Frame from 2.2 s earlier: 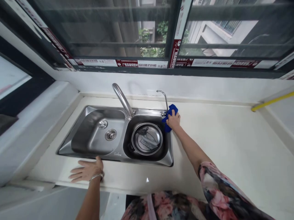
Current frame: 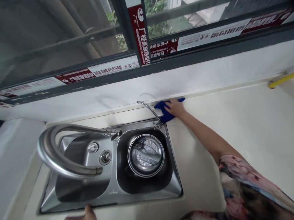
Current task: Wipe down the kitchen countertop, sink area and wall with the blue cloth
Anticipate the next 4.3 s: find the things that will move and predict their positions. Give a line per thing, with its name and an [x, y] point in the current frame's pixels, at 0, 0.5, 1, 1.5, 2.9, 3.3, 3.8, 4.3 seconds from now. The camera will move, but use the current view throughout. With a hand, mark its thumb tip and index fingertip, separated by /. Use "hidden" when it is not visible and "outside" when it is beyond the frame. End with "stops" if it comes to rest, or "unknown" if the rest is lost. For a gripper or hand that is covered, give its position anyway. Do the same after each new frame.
blue cleaning cloth: [167, 109] [194, 110] [163, 110] [159, 112] [140, 132] [142, 112] [120, 119] [108, 122]
right hand: [165, 107]/[166, 104] [188, 109]/[188, 104] [156, 112]/[155, 109] [154, 112]/[152, 110] [139, 131]/[142, 127] [142, 115]/[145, 111] [120, 120]/[122, 116] [107, 124]/[106, 121]

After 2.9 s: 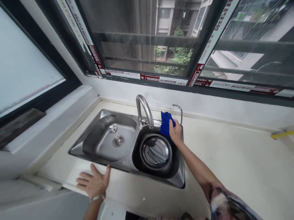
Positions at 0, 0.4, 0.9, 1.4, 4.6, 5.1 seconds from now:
blue cleaning cloth: [167, 123] [166, 115] [148, 113] [138, 112] [163, 114] [163, 114]
right hand: [171, 120]/[169, 120] [167, 116]/[169, 115] [149, 113]/[150, 112] [138, 112]/[137, 110] unknown

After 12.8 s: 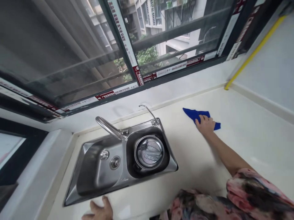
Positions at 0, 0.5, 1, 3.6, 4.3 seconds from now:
blue cleaning cloth: [200, 117] [183, 151] [169, 122] [193, 161] [197, 124]
right hand: [196, 119]/[199, 115] [179, 158]/[177, 152] [164, 123]/[165, 121] [195, 168]/[189, 160] [189, 124]/[193, 121]

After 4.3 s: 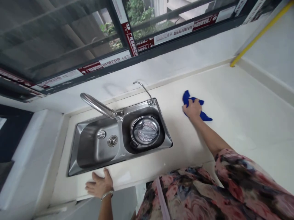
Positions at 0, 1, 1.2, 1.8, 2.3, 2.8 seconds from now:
blue cleaning cloth: [194, 105] [211, 127] [191, 143] [128, 170] [124, 173] [123, 174]
left hand: [105, 169]/[93, 175] [107, 171]/[95, 175] [107, 171]/[96, 175] [109, 171]/[98, 175] [108, 173]/[98, 176] [108, 175]/[99, 176]
right hand: [186, 104]/[190, 101] [203, 133]/[201, 123] [189, 150]/[185, 144] [130, 182]/[125, 178] [126, 181]/[120, 180] [126, 181]/[120, 181]

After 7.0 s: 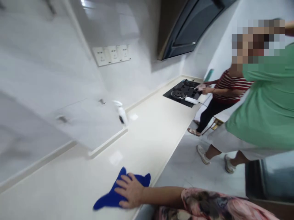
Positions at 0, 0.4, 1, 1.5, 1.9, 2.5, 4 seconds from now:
blue cleaning cloth: [119, 191] [150, 151] [141, 158] [145, 150] [141, 135] [108, 170] [162, 142]
right hand: [119, 206]/[115, 189] [149, 159]/[147, 150] [134, 164]/[135, 153] [143, 155]/[141, 147] [135, 137]/[140, 130] [98, 186]/[96, 174] [161, 146]/[161, 139]

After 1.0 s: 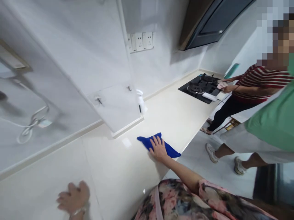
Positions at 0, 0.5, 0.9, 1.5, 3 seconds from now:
blue cleaning cloth: [155, 144] [159, 138] [155, 125] [126, 151] [175, 133]
right hand: [149, 149]/[150, 140] [157, 142]/[155, 136] [149, 125]/[154, 120] [118, 162]/[116, 152] [174, 137]/[174, 130]

